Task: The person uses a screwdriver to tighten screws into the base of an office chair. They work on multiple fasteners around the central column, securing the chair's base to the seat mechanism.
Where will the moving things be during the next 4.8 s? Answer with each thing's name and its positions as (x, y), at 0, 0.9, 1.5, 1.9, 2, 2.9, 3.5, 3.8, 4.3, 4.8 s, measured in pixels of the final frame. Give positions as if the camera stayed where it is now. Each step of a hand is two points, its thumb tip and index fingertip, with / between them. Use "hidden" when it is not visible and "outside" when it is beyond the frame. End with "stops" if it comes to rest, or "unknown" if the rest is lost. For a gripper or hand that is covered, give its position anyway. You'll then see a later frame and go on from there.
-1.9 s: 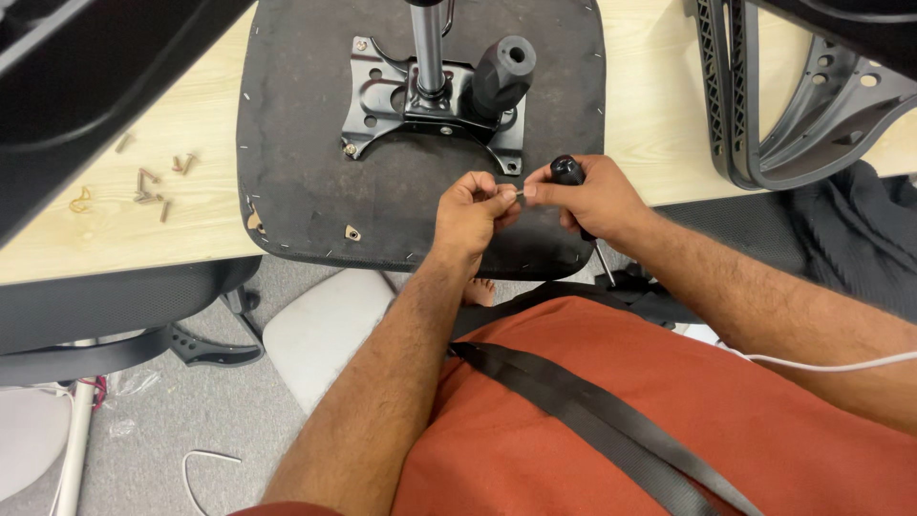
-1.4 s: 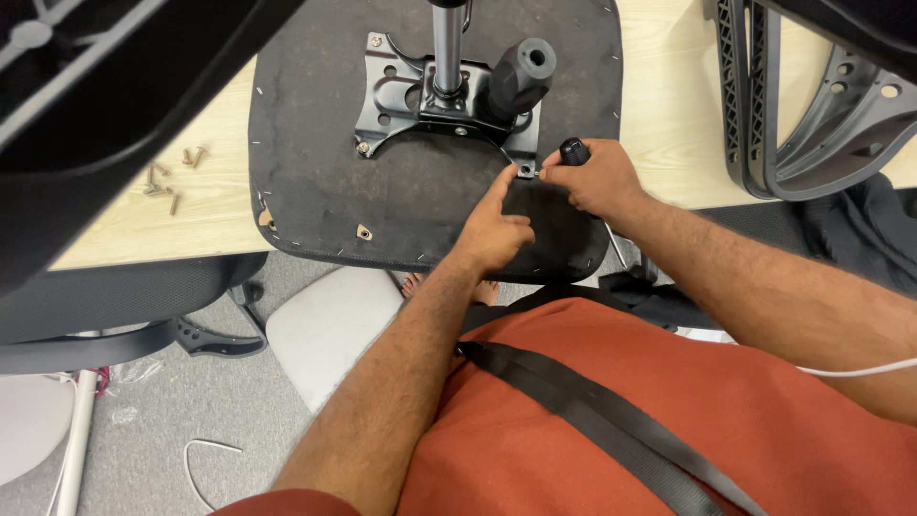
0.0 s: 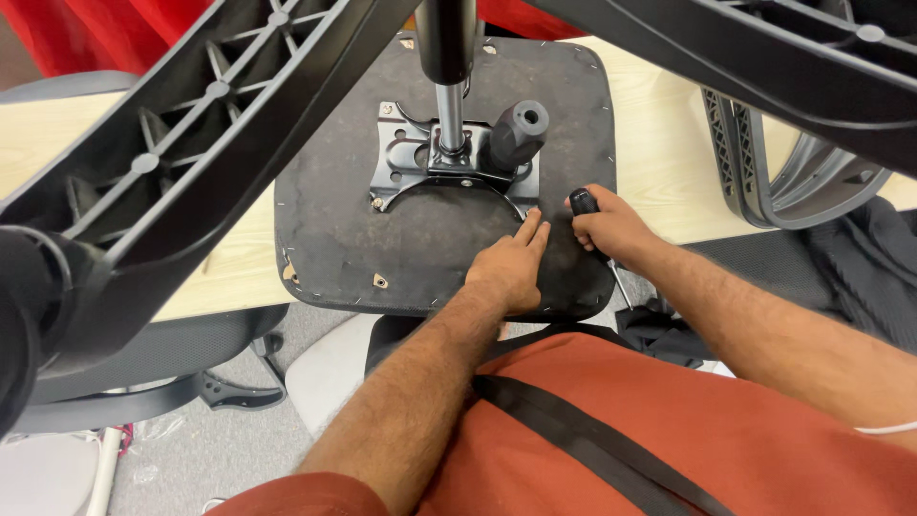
black-handled screwdriver: (592, 221) (572, 175) (574, 175) (583, 168) (585, 170) (586, 170) (573, 172) (556, 159) (543, 165) (572, 154)
left hand: (520, 289)/(543, 224) (528, 267)/(513, 187) (524, 267)/(515, 190) (517, 267)/(515, 191) (514, 265)/(514, 189) (510, 256)/(503, 177) (530, 236)/(525, 172) (557, 188)/(543, 171) (560, 186)/(548, 165) (564, 187)/(565, 156)
right hand: (576, 226)/(567, 205) (557, 189)/(568, 153) (559, 190)/(574, 154) (569, 179)/(587, 144) (571, 178)/(589, 142) (570, 179)/(591, 144) (528, 188)/(571, 168) (521, 178)/(549, 149) (547, 156)/(532, 138) (557, 152)/(590, 127)

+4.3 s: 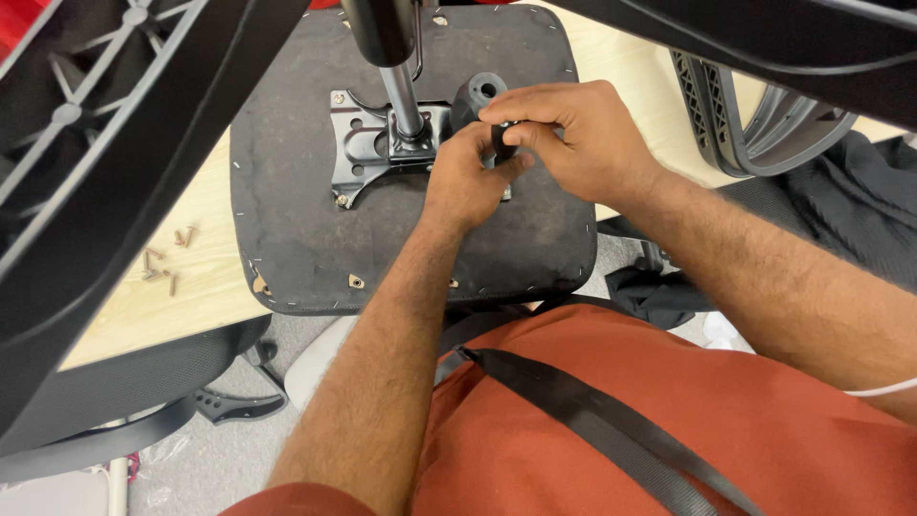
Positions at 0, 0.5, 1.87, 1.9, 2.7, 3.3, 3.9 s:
black-handled screwdriver: (506, 139) (536, 123) (534, 144) (532, 143) (528, 140) stops
left hand: (529, 159)/(514, 137) (532, 159)/(530, 126) (535, 174)/(513, 137) (534, 172)/(515, 137) (557, 149)/(531, 119) (536, 137)/(533, 96) (529, 138)/(544, 113)
right hand: (507, 130)/(488, 111) (517, 124)/(550, 91) (504, 176)/(530, 132) (504, 176)/(528, 130) (533, 149)/(545, 125) (528, 166)/(526, 122) (525, 174)/(509, 120)

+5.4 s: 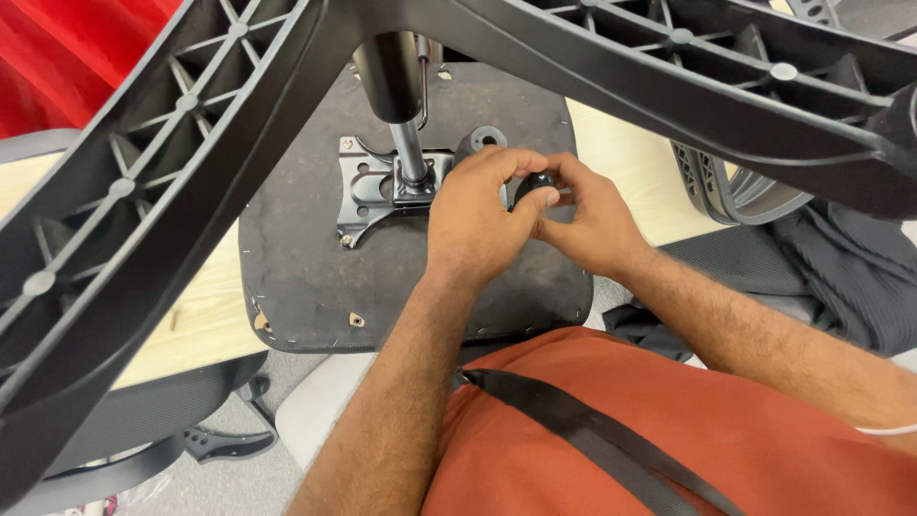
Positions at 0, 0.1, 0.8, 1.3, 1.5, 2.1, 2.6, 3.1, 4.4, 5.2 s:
left hand: (548, 197)/(539, 168) (537, 187)/(537, 161) (552, 201)/(536, 180) (552, 212)/(534, 169) (551, 211)/(533, 185) (553, 216)/(538, 175) (527, 199)/(548, 171) (559, 212)/(535, 179) (519, 186)/(535, 145) (530, 190)/(548, 154)
right hand: (525, 221)/(527, 172) (522, 224)/(524, 163) (523, 225)/(530, 181) (537, 220)/(534, 182) (529, 219)/(533, 182) (534, 221)/(530, 189) (521, 228)/(517, 205) (520, 223)/(518, 191) (516, 229)/(506, 203) (524, 220)/(515, 194)

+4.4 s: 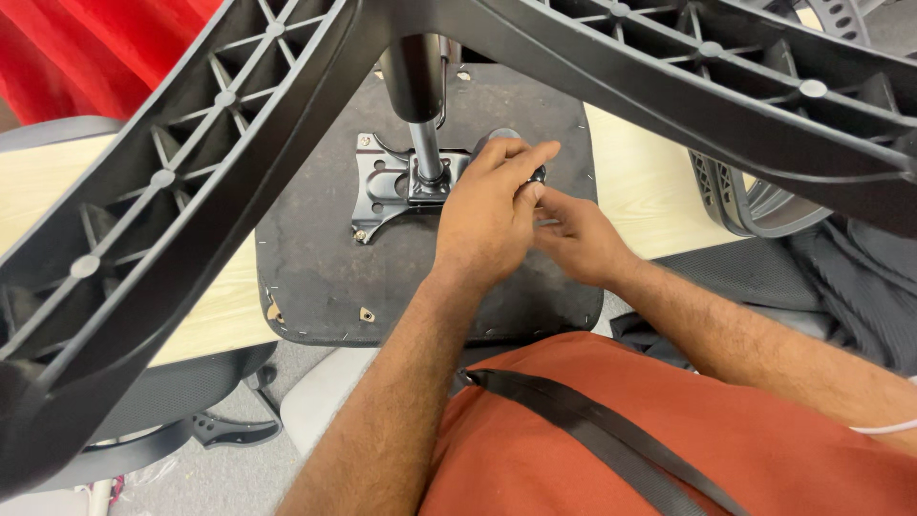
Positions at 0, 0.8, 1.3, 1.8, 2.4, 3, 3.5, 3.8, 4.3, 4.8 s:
black-handled screwdriver: (534, 179) (544, 188) (542, 204) (540, 190) (544, 199) (541, 196) (541, 193) (541, 192) (541, 203) (554, 193)
left hand: (533, 189)/(551, 150) (544, 195)/(563, 160) (571, 216)/(548, 171) (542, 192)/(552, 161) (569, 208)/(551, 178) (570, 211)/(556, 163) (553, 197)/(554, 166) (559, 203)/(557, 159) (569, 214)/(556, 178) (520, 216)/(511, 167)
right hand: (527, 233)/(518, 207) (535, 224)/(527, 197) (539, 225)/(530, 212) (529, 227)/(521, 209) (536, 226)/(536, 198) (540, 219)/(536, 216) (528, 232)/(524, 195) (535, 222)/(526, 210) (528, 238)/(530, 178) (535, 211)/(553, 153)

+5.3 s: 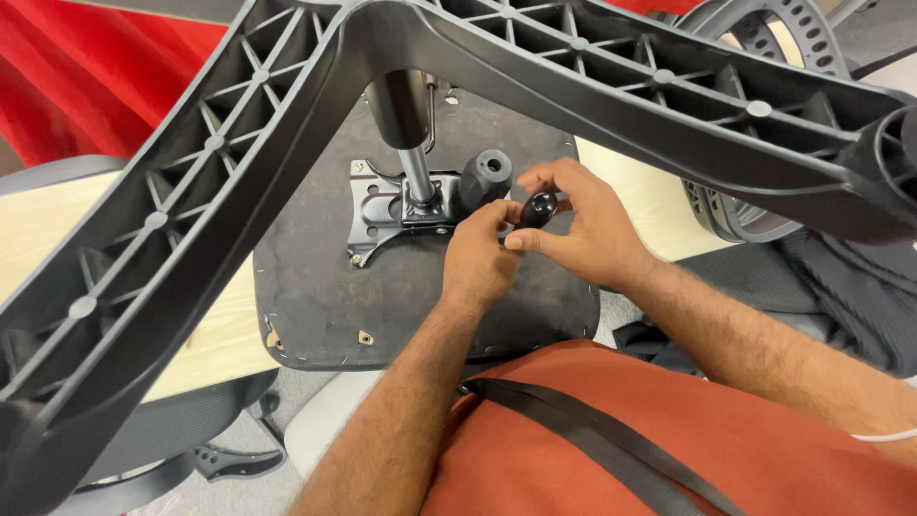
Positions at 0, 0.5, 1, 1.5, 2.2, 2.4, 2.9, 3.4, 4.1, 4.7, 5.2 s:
black-handled screwdriver: (534, 214) (529, 208) (530, 218) (518, 221) (532, 222) (525, 218) stops
right hand: (511, 246)/(526, 188) (528, 223)/(523, 184) (508, 254)/(536, 197) (528, 234)/(507, 195) (524, 248)/(532, 178) (533, 232)/(519, 188) (519, 247)/(532, 195) (526, 229)/(529, 190) (526, 221)/(518, 186) (519, 235)/(523, 162) (512, 234)/(533, 202)

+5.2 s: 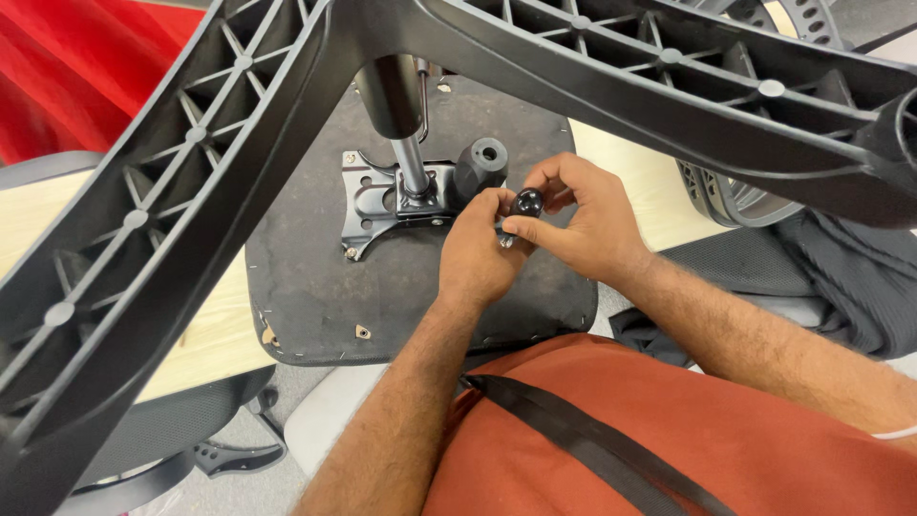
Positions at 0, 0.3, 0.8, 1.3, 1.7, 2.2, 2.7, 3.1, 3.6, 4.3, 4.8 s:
left hand: (535, 238)/(516, 209) (522, 233)/(515, 206) (532, 232)/(518, 196) (519, 228)/(517, 192) (540, 234)/(518, 193) (522, 231)/(518, 198) (532, 242)/(516, 218) (523, 228)/(522, 202) (545, 207)/(520, 188) (535, 207)/(545, 174) (552, 214)/(545, 185)
right hand: (510, 227)/(531, 194) (510, 235)/(526, 175) (517, 224)/(526, 180) (522, 221)/(516, 161) (518, 216)/(524, 178) (524, 223)/(516, 169) (507, 240)/(540, 204) (529, 219)/(515, 179) (521, 213)/(537, 165) (523, 231)/(521, 220) (523, 238)/(520, 195)

